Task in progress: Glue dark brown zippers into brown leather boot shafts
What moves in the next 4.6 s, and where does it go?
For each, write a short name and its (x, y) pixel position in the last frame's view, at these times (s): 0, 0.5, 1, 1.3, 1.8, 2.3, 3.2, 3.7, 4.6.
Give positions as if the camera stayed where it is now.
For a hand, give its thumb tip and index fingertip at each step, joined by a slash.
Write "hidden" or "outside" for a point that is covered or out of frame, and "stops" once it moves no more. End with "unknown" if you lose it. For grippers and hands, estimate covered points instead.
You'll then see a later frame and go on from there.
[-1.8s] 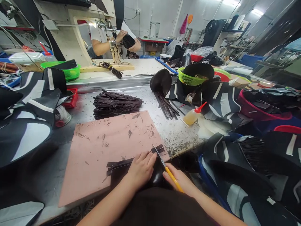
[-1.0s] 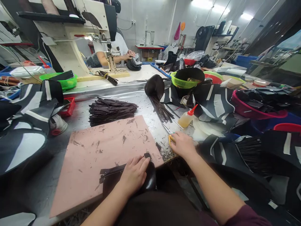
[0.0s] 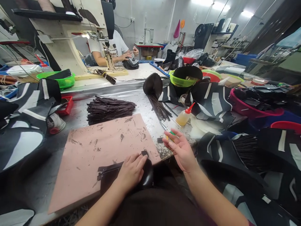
brown leather boot shaft with zipper: (125, 176) (128, 177) (128, 179) (127, 182) (127, 186) (130, 199) (126, 204) outside (119, 160)
left hand: (139, 166)/(147, 156) (144, 164)/(142, 154) (144, 161)/(145, 160) (142, 162)/(145, 162) (142, 166)/(144, 165) (140, 175)/(142, 173) (111, 204)/(114, 196) outside/(98, 220) (109, 185)/(113, 179)
right hand: (170, 141)/(172, 131) (160, 148)/(161, 142) (146, 157)/(145, 156) (146, 159)/(145, 161) (144, 160)/(144, 163) (153, 194)/(152, 188) (165, 188)/(164, 188) (144, 222)/(149, 219) (140, 160)/(148, 166)

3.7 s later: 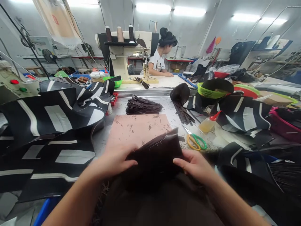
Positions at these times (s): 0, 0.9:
brown leather boot shaft with zipper: (154, 160) (149, 136)
left hand: (136, 161)/(141, 154) (141, 149)/(143, 147)
right hand: (171, 158)/(173, 162) (165, 139)/(170, 146)

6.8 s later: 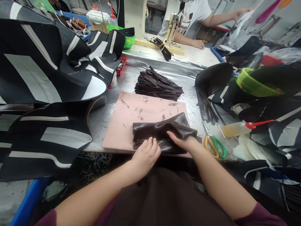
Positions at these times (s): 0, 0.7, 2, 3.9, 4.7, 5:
brown leather boot shaft with zipper: (164, 133) (165, 132) (162, 129) (158, 127) (164, 132) (162, 131)
white marking pen with yellow band: hidden hidden hidden hidden (228, 133) (199, 142)
left hand: (155, 155)/(158, 145) (166, 151)/(168, 142) (168, 149)/(168, 144) (173, 151)/(176, 136) (156, 152)/(162, 147) (149, 149)/(159, 146)

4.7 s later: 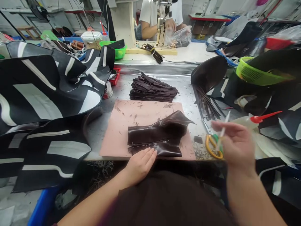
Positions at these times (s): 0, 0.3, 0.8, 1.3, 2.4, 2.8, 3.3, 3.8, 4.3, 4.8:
white marking pen with yellow band: (222, 133) (186, 147) (162, 138) (163, 139) (159, 143) stops
left hand: (150, 158)/(157, 152) (144, 156)/(154, 152) (144, 154)/(149, 148) (145, 153)/(147, 147) (145, 153)/(147, 147) (145, 153)/(148, 147) (145, 153)/(148, 147) (145, 154)/(148, 147) (145, 154)/(146, 149) (145, 154)/(145, 150)
right hand: (217, 132)/(218, 127) (174, 139)/(171, 137) (151, 136)/(151, 139) (155, 137)/(155, 142) (152, 141)/(152, 146) (152, 141)/(153, 146) (152, 141)/(153, 146) (152, 142)/(152, 147) stops

